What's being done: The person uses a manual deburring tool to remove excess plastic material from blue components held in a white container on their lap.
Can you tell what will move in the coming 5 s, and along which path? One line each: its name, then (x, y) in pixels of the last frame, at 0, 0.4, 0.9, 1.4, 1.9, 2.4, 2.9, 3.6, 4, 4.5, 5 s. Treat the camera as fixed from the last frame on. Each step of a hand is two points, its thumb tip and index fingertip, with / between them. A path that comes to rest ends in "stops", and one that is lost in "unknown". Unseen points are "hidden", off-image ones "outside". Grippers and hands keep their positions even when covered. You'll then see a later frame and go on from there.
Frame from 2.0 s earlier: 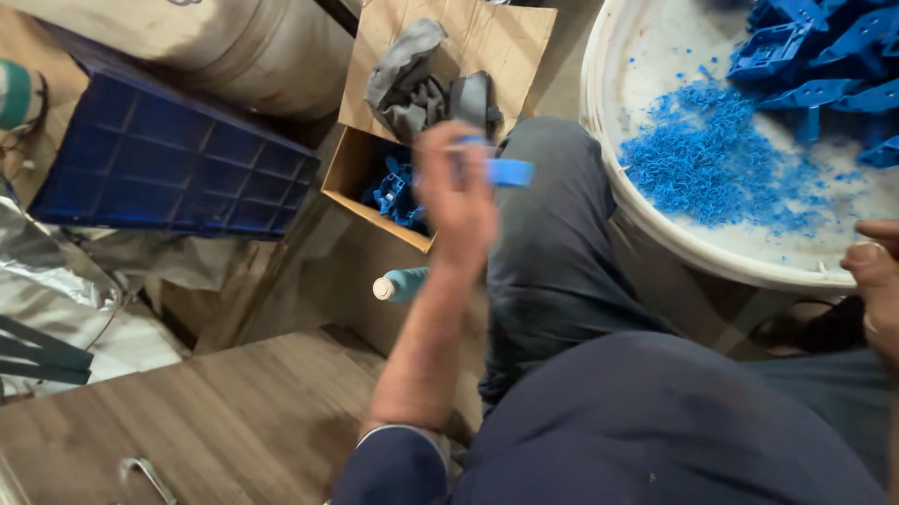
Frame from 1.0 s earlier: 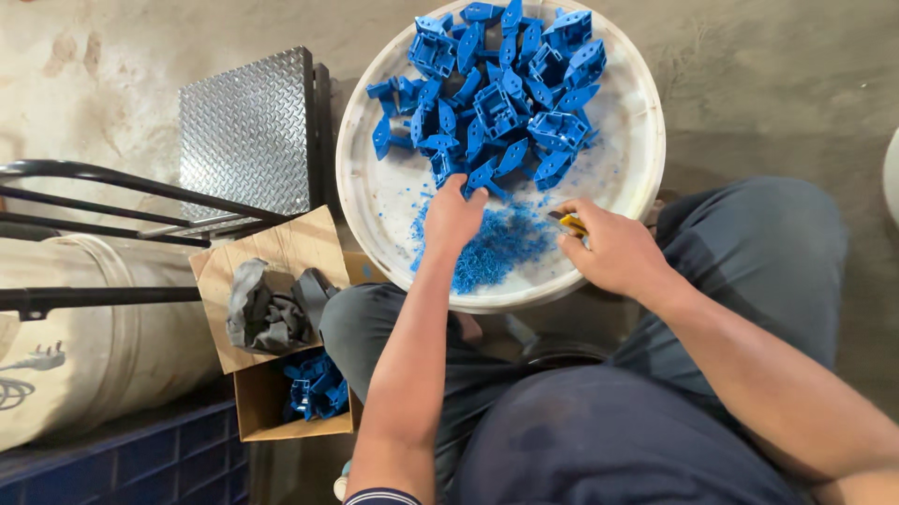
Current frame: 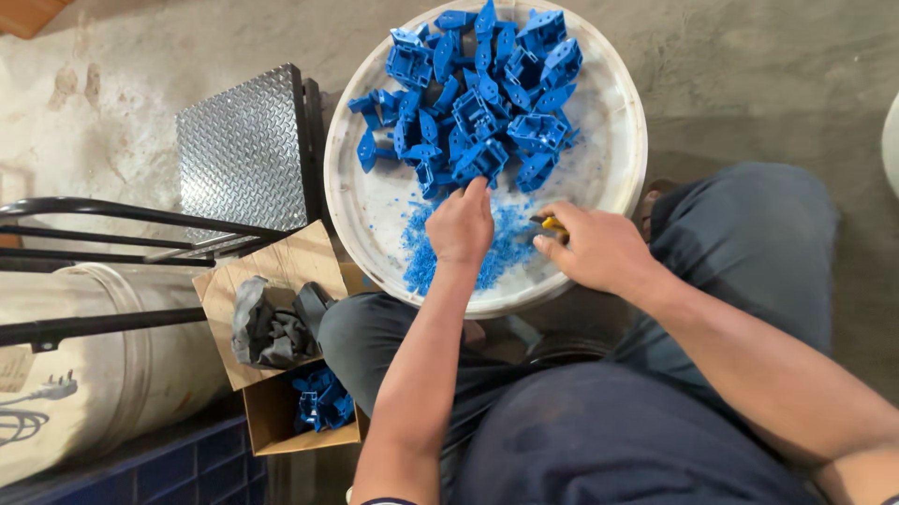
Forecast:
blue plastic component: (480, 163) (515, 217) (498, 237) (504, 222) (510, 210) (504, 227) (507, 237) (514, 239) stops
yellow-handled deburring knife: (549, 224) (560, 211) (546, 216) (543, 203) (547, 195) (515, 210) (513, 220) (515, 227) (518, 230) (512, 222) (520, 233)
left hand: (486, 187)/(483, 180) (516, 245)/(515, 235) (502, 231)/(483, 205) (497, 215)/(495, 202) (491, 194)/(500, 191) (489, 186)/(498, 191) (498, 190)/(502, 191) (507, 193)/(509, 191) stops
right hand: (539, 244)/(545, 216) (543, 228)/(549, 203) (527, 228)/(536, 213) (525, 213)/(539, 209) (525, 206)/(541, 198) (512, 214)/(505, 206) (495, 270)/(508, 219) (495, 272)/(522, 233) (496, 266)/(524, 236) (492, 268)/(515, 227) (496, 268)/(528, 237)

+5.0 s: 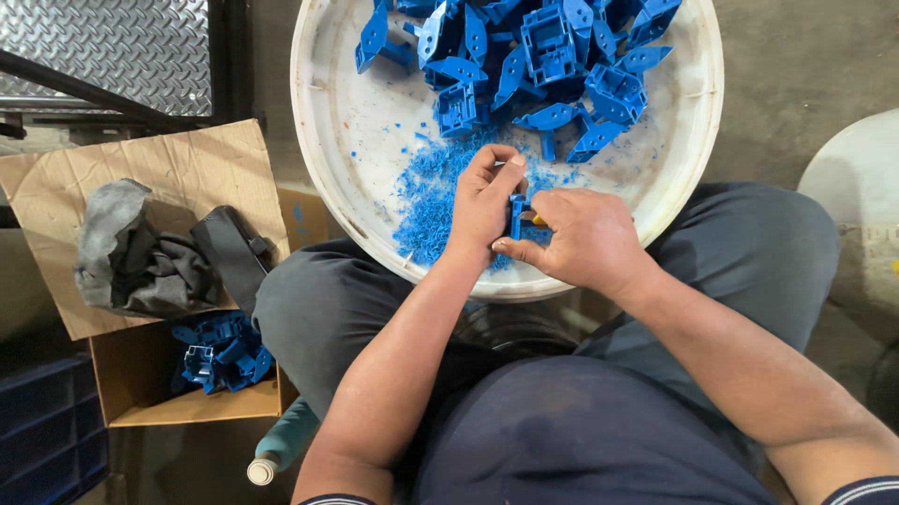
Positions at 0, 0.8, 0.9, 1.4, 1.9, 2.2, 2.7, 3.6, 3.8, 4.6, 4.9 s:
blue plastic component: (520, 217) (516, 214) (516, 215) (517, 214) (517, 210) (522, 201) (524, 201) (527, 206) (527, 207) (521, 196) (525, 183)
yellow-handled deburring knife: (538, 219) (535, 230) (535, 222) (535, 226) (537, 230) (567, 201) (558, 186) (554, 194) stops
left hand: (520, 163)/(521, 160) (517, 160)/(518, 159) (516, 159)/(517, 158) (517, 159)/(517, 156) (513, 154)/(513, 155) (507, 152)/(522, 162) (511, 163)/(522, 177) (519, 162)/(525, 191) (523, 163)/(531, 188) (507, 163)/(518, 178) (512, 188)/(512, 188)
right hand: (500, 254)/(544, 225) (498, 250)/(543, 236) (497, 251)/(541, 232) (498, 252)/(547, 234) (501, 247)/(546, 236) (533, 214)/(564, 210) (517, 245)/(558, 192) (513, 255)/(560, 201) (512, 253)/(560, 206) (522, 224)/(559, 213) (519, 222)/(558, 206)

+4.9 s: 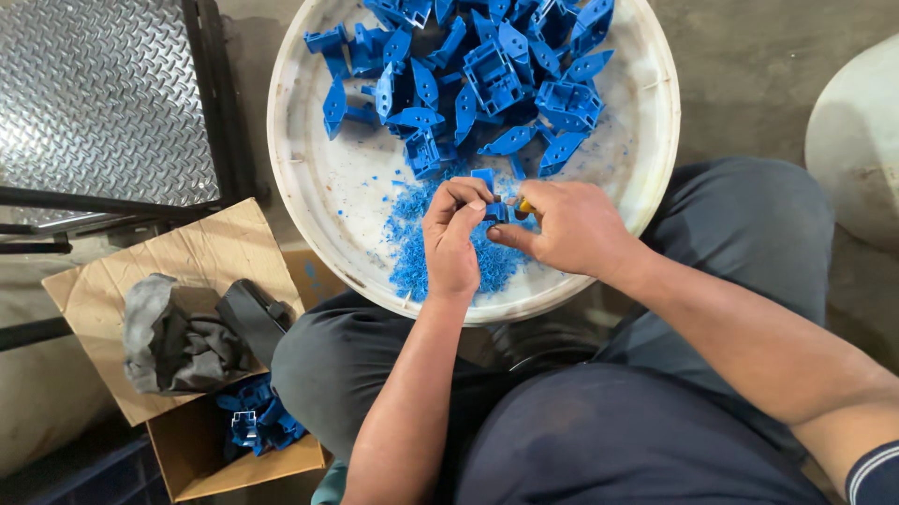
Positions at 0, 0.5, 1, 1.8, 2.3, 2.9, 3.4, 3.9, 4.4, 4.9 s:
blue plastic component: (489, 201) (491, 201) (485, 216) (481, 217) (483, 214) (483, 213) (484, 213) (488, 214) (486, 210) (491, 219)
yellow-handled deburring knife: (524, 208) (522, 215) (523, 216) (499, 223) (497, 221) (500, 219) (500, 220) (504, 213) (522, 191) (515, 206)
left hand: (477, 208)/(478, 208) (481, 214)/(480, 212) (464, 186)/(475, 197) (453, 172)/(461, 200) (458, 172)/(466, 201) (457, 173)/(468, 200) (461, 172)/(467, 203) (457, 174)/(467, 203) (465, 172)/(477, 184) (481, 178)/(485, 201)
right hand: (490, 239)/(528, 215) (491, 236)/(537, 229) (499, 233)/(523, 224) (494, 227)/(499, 220) (492, 228)/(497, 215) (497, 227)/(498, 219) (493, 231)/(500, 218) (496, 221)/(496, 202) (515, 199)/(512, 181) (490, 270)/(517, 208)

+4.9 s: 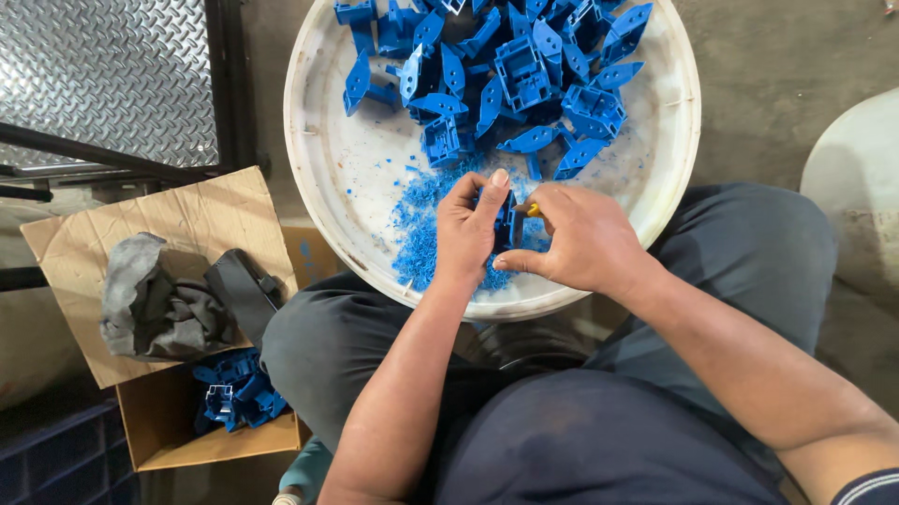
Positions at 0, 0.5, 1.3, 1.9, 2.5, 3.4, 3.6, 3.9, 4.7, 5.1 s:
yellow-handled deburring knife: (532, 210) (533, 205) (529, 223) (528, 222) (527, 233) (533, 214) (534, 213) (533, 214) (527, 219) (528, 249)
left hand: (501, 178)/(501, 202) (502, 174)/(503, 198) (504, 175)/(503, 199) (500, 168)/(501, 195) (498, 168)/(497, 197) (481, 163)/(493, 184) (489, 167)/(491, 185) (490, 167)/(491, 186) (496, 167)/(494, 186) (488, 169)/(486, 185)
right hand: (500, 271)/(534, 213) (501, 277)/(535, 208) (499, 268)/(535, 231) (497, 269)/(533, 229) (495, 265)/(535, 238) (497, 255)/(535, 224) (499, 249)/(535, 216) (499, 248)/(537, 216) (498, 254)/(537, 227) (500, 264)/(539, 256)

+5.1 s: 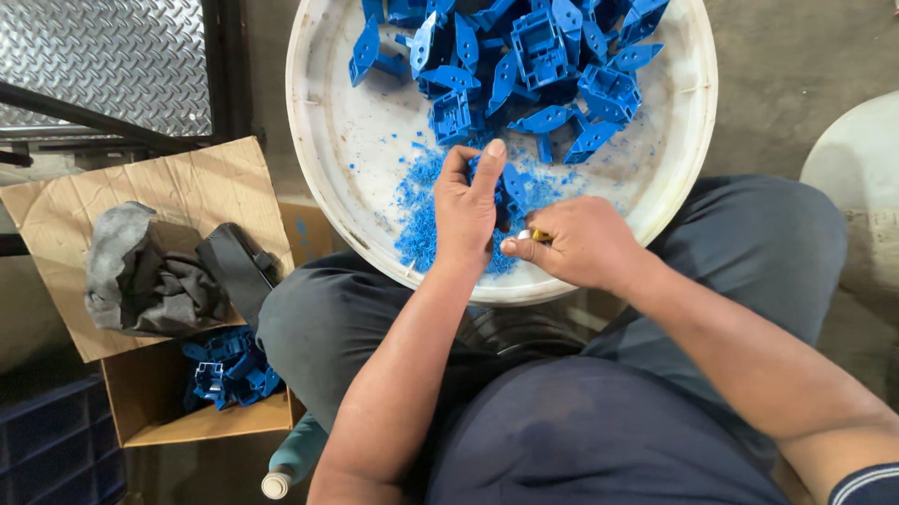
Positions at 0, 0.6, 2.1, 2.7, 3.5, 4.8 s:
blue plastic component: (510, 192) (512, 186) (505, 193) (500, 187) (524, 207) (520, 220)
yellow-handled deburring knife: (534, 234) (544, 204) (545, 208) (547, 218) (559, 195) (542, 223)
left hand: (496, 149)/(493, 167) (491, 158)/(491, 168) (462, 149)/(497, 168) (445, 153)/(487, 157) (507, 167)/(512, 165) (506, 172)/(501, 171)
right hand: (505, 249)/(545, 241) (509, 222)/(544, 219) (510, 237)/(558, 218) (512, 237)/(556, 228) (528, 209)/(548, 202) (507, 260)/(557, 234)

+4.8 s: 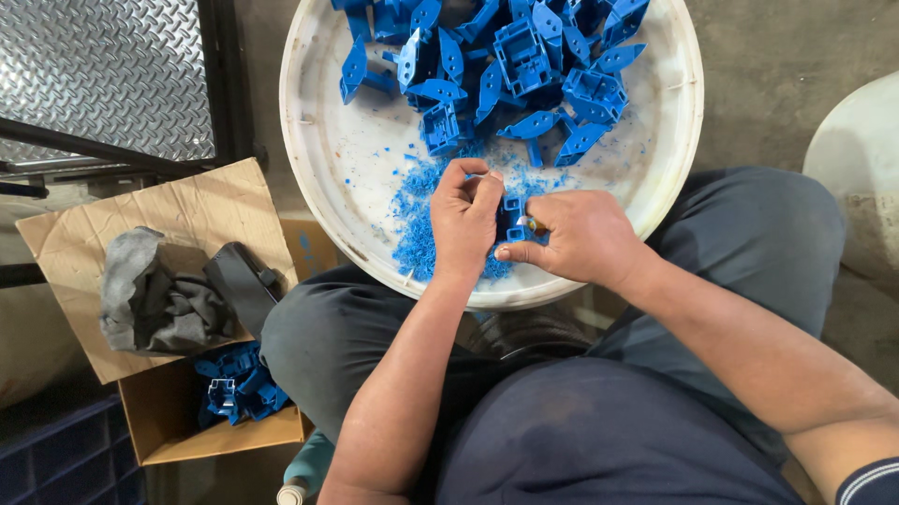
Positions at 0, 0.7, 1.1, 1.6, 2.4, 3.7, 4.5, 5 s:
yellow-handled deburring knife: (534, 223) (551, 196) (539, 191) (538, 199) (542, 216) (547, 208) (546, 233) (542, 237)
left hand: (496, 175)/(491, 174) (480, 170)/(495, 174) (485, 173)/(499, 186) (492, 175)/(503, 193) (478, 169)/(489, 202) (470, 172)/(482, 200) (496, 247)/(484, 236) (505, 250)/(496, 238)
right hand: (501, 261)/(549, 234) (519, 218)/(544, 213) (508, 237)/(536, 196) (505, 242)/(539, 203) (511, 235)/(547, 225) (522, 223)/(540, 210) (515, 267)/(539, 235) (511, 262)/(552, 246)

